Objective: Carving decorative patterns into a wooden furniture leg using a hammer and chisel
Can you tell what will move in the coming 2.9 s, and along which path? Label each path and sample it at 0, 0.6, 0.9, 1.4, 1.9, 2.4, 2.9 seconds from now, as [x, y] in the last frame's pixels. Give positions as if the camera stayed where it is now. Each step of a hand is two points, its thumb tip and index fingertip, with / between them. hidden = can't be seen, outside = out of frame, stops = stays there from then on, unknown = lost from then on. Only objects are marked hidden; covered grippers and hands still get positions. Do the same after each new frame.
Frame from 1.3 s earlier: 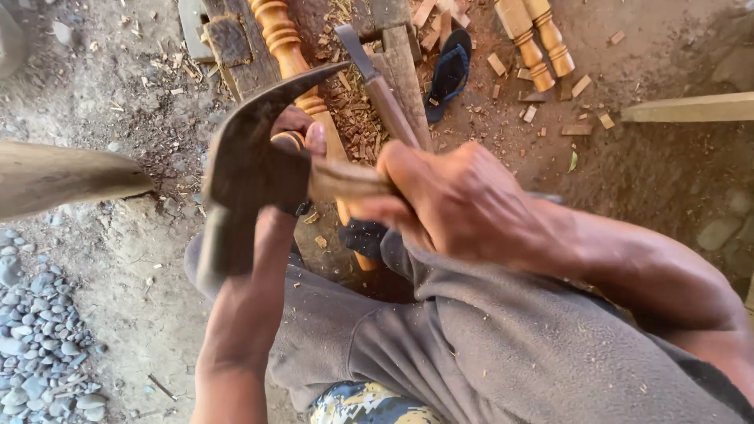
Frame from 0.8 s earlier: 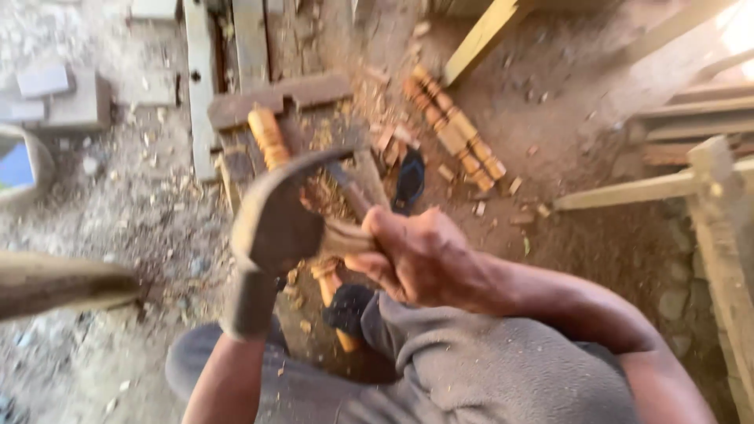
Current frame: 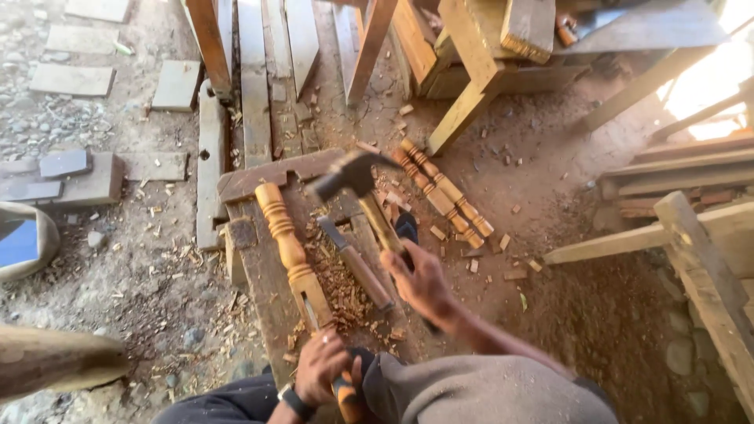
claw hammer with wooden handle: [372, 212] [384, 242] [391, 249] [409, 233] [433, 252] [382, 263] [384, 258]
chisel with orange and black handle: [332, 365] [277, 206] [298, 237] [302, 251] [331, 260] [310, 267] hidden
left hand: [357, 352]/[347, 353] [299, 204]/[290, 208] [327, 241]/[319, 252] [332, 253]/[318, 265] [351, 264]/[346, 262] [343, 267]/[332, 276] [350, 283]/[340, 290]
right hand: [386, 258]/[393, 247] [382, 289]/[393, 279] [394, 299]/[408, 288] [404, 288]/[416, 281] [418, 273]/[420, 260] [429, 276]/[430, 270] [423, 280]/[423, 272]

